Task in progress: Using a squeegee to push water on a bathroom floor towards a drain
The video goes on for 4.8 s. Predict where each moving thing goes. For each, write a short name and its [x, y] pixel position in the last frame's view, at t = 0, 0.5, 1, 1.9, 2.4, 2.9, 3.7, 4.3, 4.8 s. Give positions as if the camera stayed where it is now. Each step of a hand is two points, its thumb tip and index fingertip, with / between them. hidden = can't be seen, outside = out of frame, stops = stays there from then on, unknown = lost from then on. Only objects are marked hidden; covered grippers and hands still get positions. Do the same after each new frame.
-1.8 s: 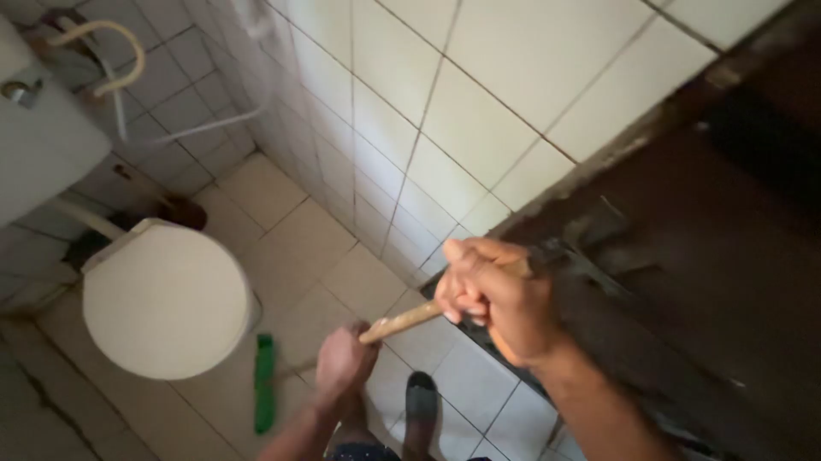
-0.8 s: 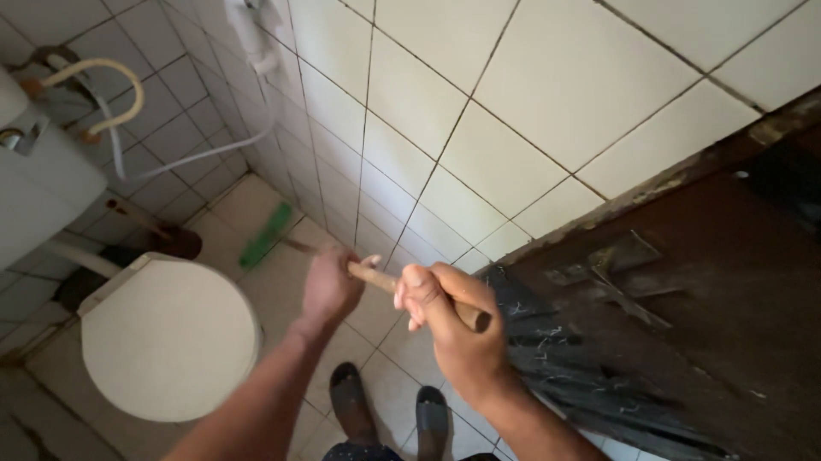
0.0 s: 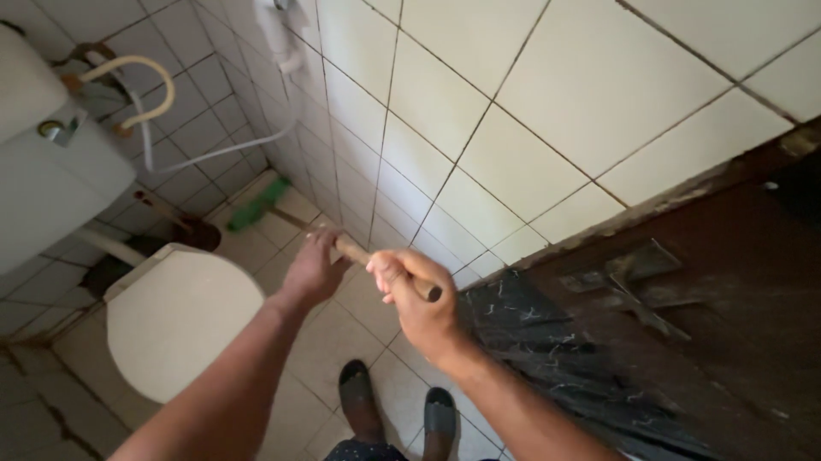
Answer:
green squeegee with wooden handle: [259, 205] [390, 329] [398, 345] outside outside outside outside outside outside
left hand: [354, 263]/[344, 242] [438, 313]/[441, 321] [445, 318]/[429, 332] outside/[334, 457] [150, 424]/[157, 454] [138, 458]/[144, 446] [57, 334]/[82, 362] [42, 357]/[57, 355] outside
right hand: [381, 254]/[372, 274] [516, 263]/[548, 349] [597, 402]/outside outside outside outside outside outside outside

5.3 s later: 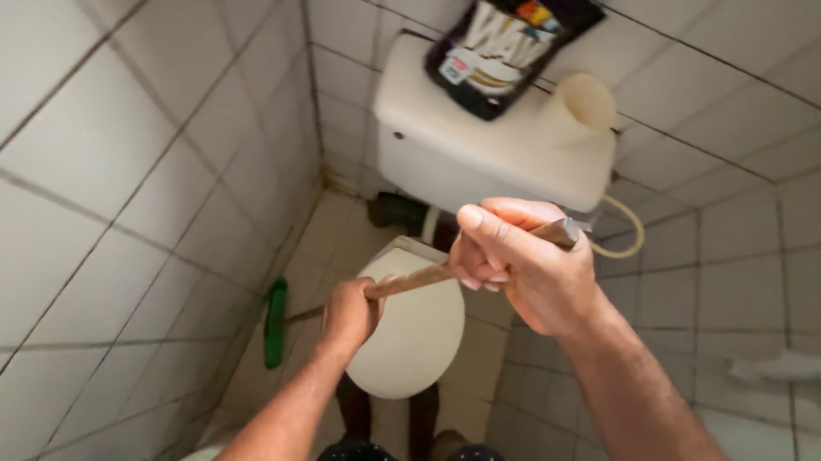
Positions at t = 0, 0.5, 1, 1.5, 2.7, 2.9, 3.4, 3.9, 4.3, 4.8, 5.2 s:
green squeegee with wooden handle: [275, 323] outside outside outside outside outside outside outside outside outside outside
left hand: [391, 279]/[373, 308] [342, 341]/[329, 380] [389, 399]/[390, 405] outside outside outside outside outside outside outside outside
right hand: [464, 215]/[503, 268] [356, 329]/[422, 346] outside outside unknown

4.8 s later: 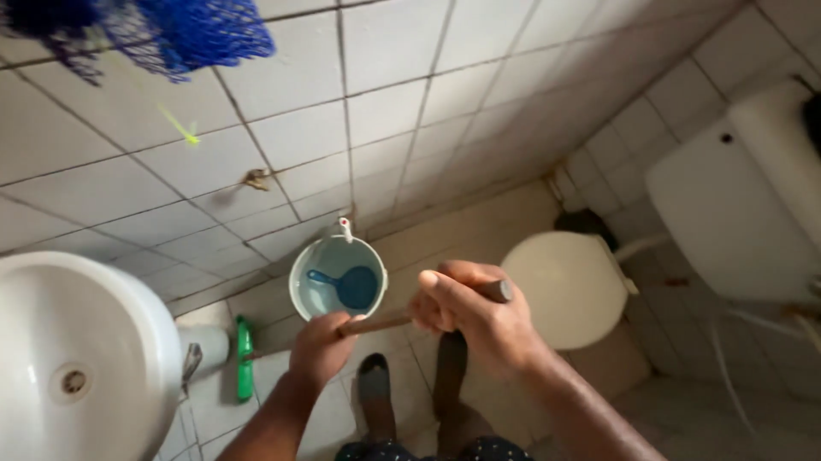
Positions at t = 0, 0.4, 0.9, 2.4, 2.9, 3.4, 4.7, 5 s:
green squeegee with wooden handle: [244, 357] [257, 456] [304, 387] [279, 448] [302, 385] outside [270, 450] [261, 431]
left hand: [359, 324]/[343, 341] [376, 377]/[372, 385] [381, 348]/[369, 369] [359, 405]/[352, 428] [388, 351]/[371, 374] [353, 404]/[340, 428] [356, 368]/[352, 403] [342, 363]/[331, 389]
right hand: [421, 276]/[459, 320] [477, 357]/[504, 383] [502, 396]/[520, 423] [448, 420]/[462, 450] [495, 391]/[507, 422] [429, 412]/[448, 438] [441, 363]/[446, 389] [400, 363]/[409, 389]

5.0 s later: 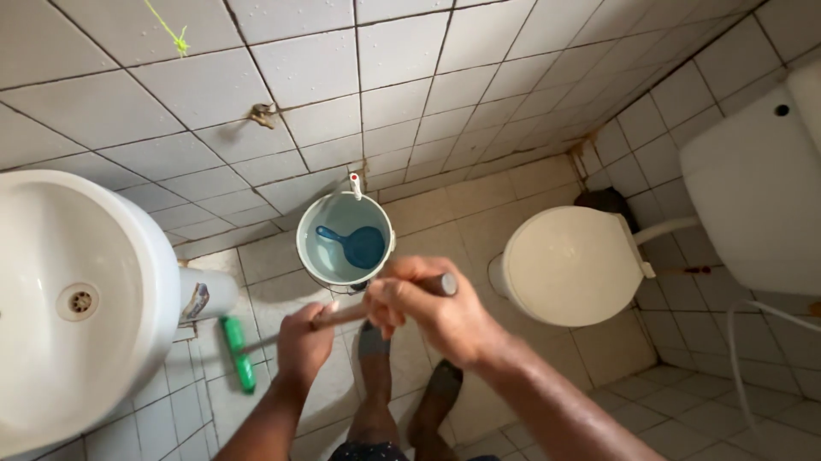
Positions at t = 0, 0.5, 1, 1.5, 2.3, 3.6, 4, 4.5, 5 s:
green squeegee with wooden handle: [239, 353] [265, 261] [258, 308] [237, 301] [328, 266] [200, 141] [262, 258] [324, 299] [306, 340]
left hand: [334, 306]/[321, 330] [361, 254]/[354, 268] [351, 264]/[346, 294] [337, 283]/[338, 292] [379, 236]/[370, 254] [288, 136]/[290, 154] [340, 236]/[345, 211] [359, 250]/[355, 253] [354, 255]/[352, 261]
right hand: [377, 289]/[385, 318] [424, 236]/[437, 279] [425, 230]/[430, 260] [366, 196]/[395, 224] [442, 85]/[480, 96] outside [345, 72]/[369, 86] [387, 143]/[422, 165] [358, 154]/[381, 176]

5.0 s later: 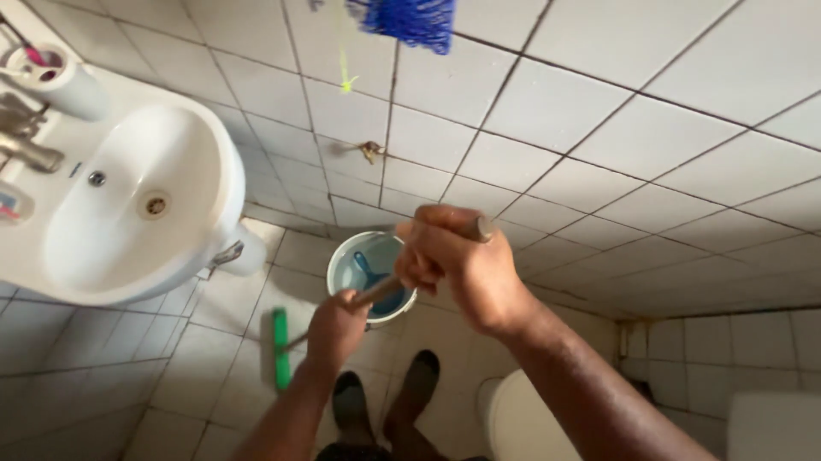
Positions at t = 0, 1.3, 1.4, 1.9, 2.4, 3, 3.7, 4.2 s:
green squeegee with wooden handle: [281, 348] outside outside outside outside [122, 400] [175, 375] [199, 330]
left hand: [366, 298]/[362, 302] [228, 409]/[241, 416] [234, 428]/[243, 423] [224, 407]/[229, 391] [280, 398]/[305, 420] [251, 311]/[248, 312] [107, 356]/[124, 353] [30, 346]/[73, 352]
right hand: [409, 237]/[415, 265] [44, 409]/[114, 407] [43, 421]/[109, 419] [151, 436]/[208, 444] [119, 399]/[199, 412] [58, 322]/[131, 329] [309, 345]/[321, 342] [365, 304]/[368, 298]

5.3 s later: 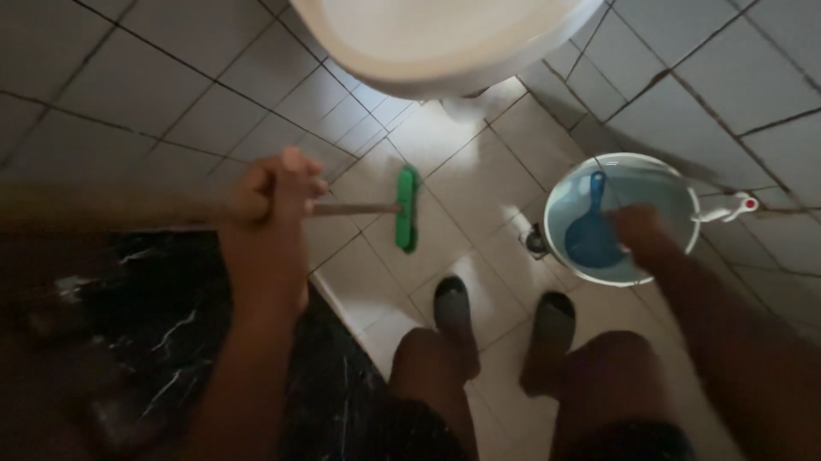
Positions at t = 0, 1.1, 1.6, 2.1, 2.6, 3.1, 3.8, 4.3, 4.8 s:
green squeegee with wooden handle: [407, 209] [435, 221] [480, 256] [498, 233] [422, 287] [327, 449] [436, 418] outside [412, 364]
white bucket with blue scoop: [622, 219] [557, 306] [622, 316] [662, 296] [594, 308] stops
left hand: [294, 156]/[312, 174] [362, 167]/[371, 179] [385, 162]/[394, 181] [381, 178]/[400, 197] [406, 221]/[409, 230] [491, 375]/[473, 388] [523, 417]/[512, 408] outside [466, 442]/[459, 432]
right hand: [627, 248]/[605, 218] [563, 319]/[564, 309] [633, 347]/[631, 330] [657, 306]/[658, 308] [565, 255]/[557, 199] unknown

